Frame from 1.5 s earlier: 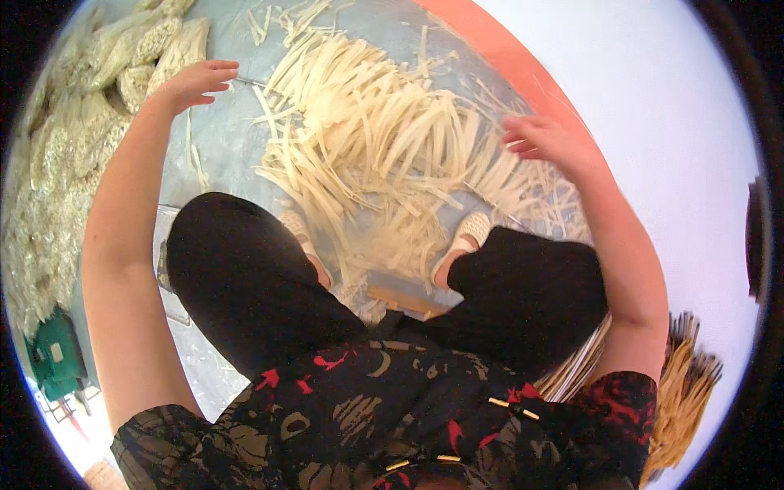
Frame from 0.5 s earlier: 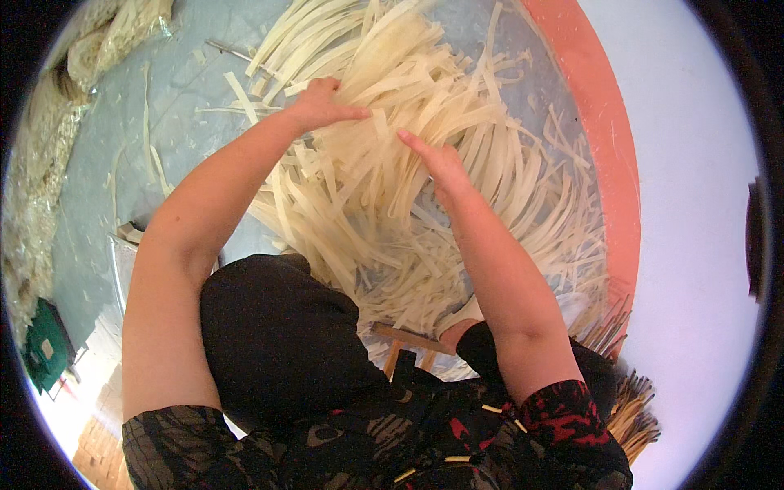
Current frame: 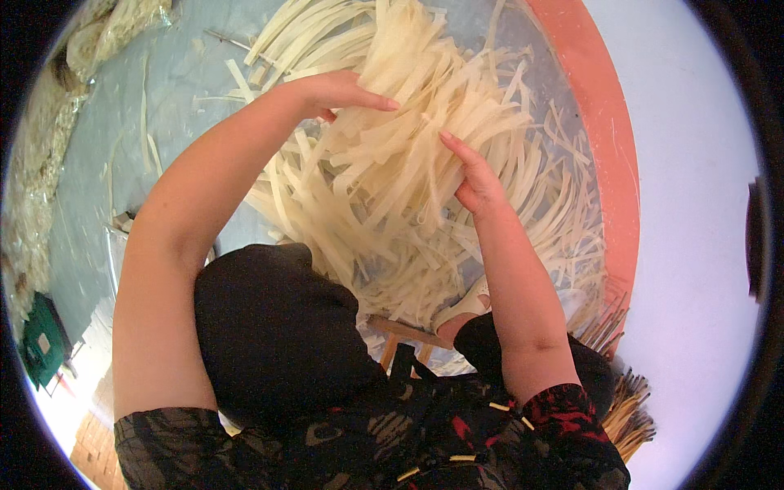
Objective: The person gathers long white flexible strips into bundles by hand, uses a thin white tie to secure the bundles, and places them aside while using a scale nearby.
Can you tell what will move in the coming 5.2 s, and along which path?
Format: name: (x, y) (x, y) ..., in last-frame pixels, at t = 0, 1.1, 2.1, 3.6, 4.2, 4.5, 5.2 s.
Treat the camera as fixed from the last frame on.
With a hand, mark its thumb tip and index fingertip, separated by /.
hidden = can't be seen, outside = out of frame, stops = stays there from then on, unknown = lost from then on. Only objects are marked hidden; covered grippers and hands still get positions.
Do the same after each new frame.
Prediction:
large bunch of pale flat strips: (410, 129) (526, 223) (318, 201) (434, 246) (412, 249) (412, 252) (436, 247)
left hand: (390, 117)/(382, 95) (455, 263)/(478, 186) (289, 213)/(305, 212) (279, 170)/(279, 175) (349, 155)/(338, 143) (359, 152)/(350, 143) (341, 195)/(341, 196)
right hand: (440, 131)/(428, 128) (485, 286)/(515, 242) (327, 228)/(328, 203) (381, 314)/(380, 294) (441, 206)/(444, 172) (452, 211)/(447, 183) (409, 302)/(387, 287)

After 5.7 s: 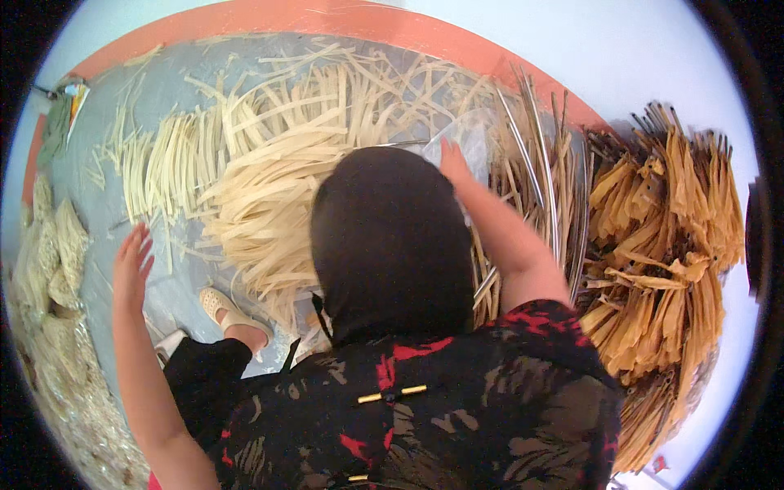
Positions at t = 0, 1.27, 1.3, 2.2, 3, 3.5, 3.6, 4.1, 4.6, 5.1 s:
clear plastic zip bag: (463, 147) (246, 226) (237, 220) (179, 164) (200, 179) (211, 163) (206, 176) (194, 199) (249, 189) (217, 169)
left hand: (135, 234)/(141, 225) (183, 276)/(223, 275) (189, 278)/(228, 280) (153, 258)/(160, 248) (157, 264)/(178, 251) (172, 264)/(186, 260) (170, 264)/(183, 260) (170, 266)/(182, 261) (253, 321)/(268, 318) (186, 248)/(196, 233)
right hand: (421, 160)/(442, 137) (153, 243)/(132, 254) (149, 227)/(129, 236) (164, 145)/(184, 144) (153, 214)/(162, 223) (151, 173)/(164, 180) (155, 183)/(164, 189) (163, 245)/(168, 248) (191, 121)/(196, 105) (165, 189)/(144, 151)

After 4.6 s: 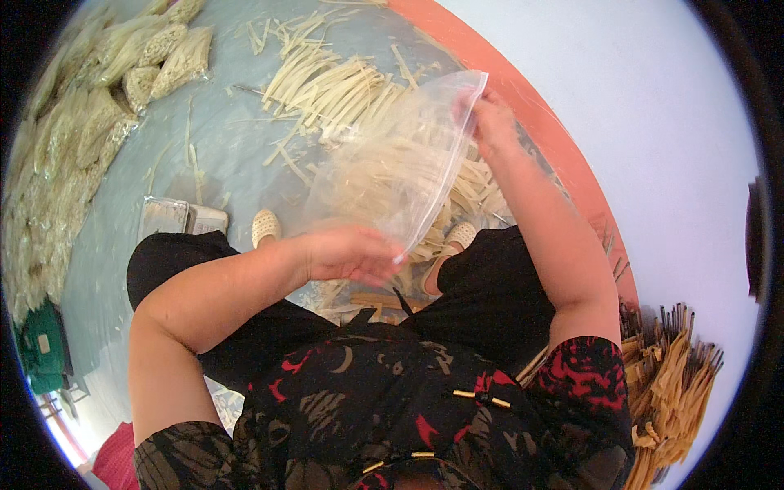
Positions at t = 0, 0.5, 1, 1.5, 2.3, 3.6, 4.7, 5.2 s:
clear plastic zip bag: (398, 165) (391, 132) (358, 160) (328, 169) (456, 202) (238, 175) (266, 162) (266, 162)
left hand: (398, 248)/(402, 257) (397, 158)/(396, 157) (353, 87)/(353, 93) (360, 90)/(357, 80) (359, 236)/(374, 199) (194, 179)/(194, 177) (312, 241)/(310, 230) (339, 235)/(346, 224)
right hand: (459, 95)/(461, 88) (417, 112)/(423, 75) (402, 131)/(390, 103) (367, 187)/(352, 167) (440, 136)/(472, 66) (317, 165)/(317, 165) (330, 188)/(334, 184) (371, 221)/(374, 194)

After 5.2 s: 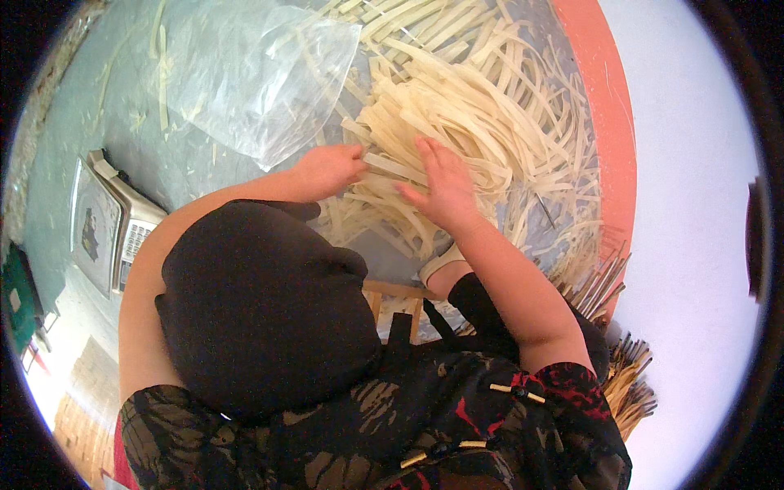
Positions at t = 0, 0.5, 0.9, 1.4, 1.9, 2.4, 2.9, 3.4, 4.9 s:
clear plastic zip bag: (263, 80) (263, 80) (263, 80) (263, 80) (263, 80) (263, 80) (263, 80) (263, 80) (222, 68)
handful of pale flat strips: (398, 171) (395, 171) (391, 179) (388, 180) (377, 186) (378, 174) (374, 176) (372, 178) (327, 133)
left hand: (353, 182)/(365, 167) (355, 193)/(349, 145) (349, 180)/(340, 158) (334, 214)/(352, 167) (332, 183)/(346, 172) (309, 153)/(322, 116) (336, 176)/(341, 163) (322, 174)/(327, 167) (254, 107)/(259, 91)
right hand: (409, 181)/(422, 144) (392, 204)/(423, 146) (398, 225)/(404, 174) (398, 224)/(411, 161) (387, 228)/(395, 166) (407, 210)/(406, 156) (398, 205)/(391, 149) (392, 214)/(390, 159) (334, 141)/(339, 103)

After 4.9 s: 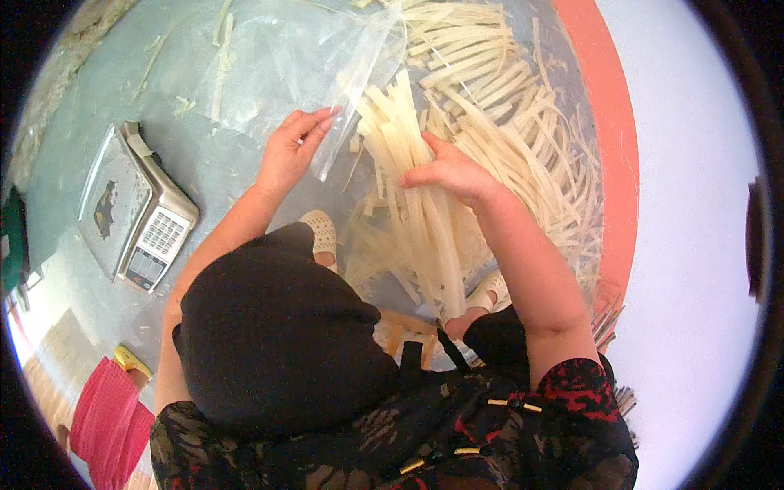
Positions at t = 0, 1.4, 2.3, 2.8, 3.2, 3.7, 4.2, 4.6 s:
clear plastic zip bag: (312, 80) (339, 111) (313, 104) (320, 101) stops
handful of pale flat strips: (410, 171) (336, 148) (366, 196) stops
handful of pale flat strips: hidden hidden (482, 168) (473, 169) (487, 174) (505, 175) (500, 171) (484, 164)
left hand: (328, 127)/(333, 113) (347, 194)/(364, 179) (323, 163)/(326, 156) (335, 161)/(326, 146) (419, 126)/(456, 99) (437, 140)/(433, 138) (442, 173)/(465, 152) (425, 182)/(438, 149)
right hand: (407, 179)/(406, 143) (311, 138)/(301, 120) (490, 205)/(512, 164) (483, 211)/(499, 168) (500, 221)/(511, 179) (519, 233)/(524, 169) (491, 200)/(523, 152) (487, 202)/(508, 157)

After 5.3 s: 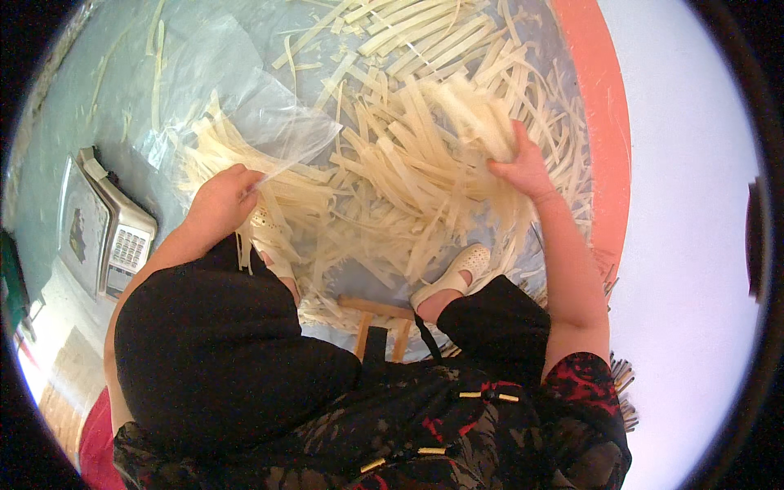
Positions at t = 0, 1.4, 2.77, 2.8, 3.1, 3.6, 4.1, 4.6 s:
clear plastic zip bag: (233, 110) (198, 119) (200, 99) stops
handful of pale flat strips: (484, 135) (210, 175) (247, 187) stops
handful of pale flat strips: (404, 165) (404, 165) (400, 137) (400, 136) (412, 132) (393, 131) stops
left hand: (257, 200)/(261, 172) (238, 166)/(246, 144) (236, 166)/(233, 148) (235, 167)/(230, 146) (340, 98)/(317, 84) (366, 146)/(355, 144) (376, 145)/(361, 147) (382, 195)/(386, 188)
right hand: (493, 164)/(508, 123) (264, 194)/(287, 149) (416, 183)/(435, 132) (415, 182)/(433, 133) (420, 174)/(440, 133) (403, 170)/(425, 131) (401, 177)/(421, 132) (392, 172)/(416, 123)

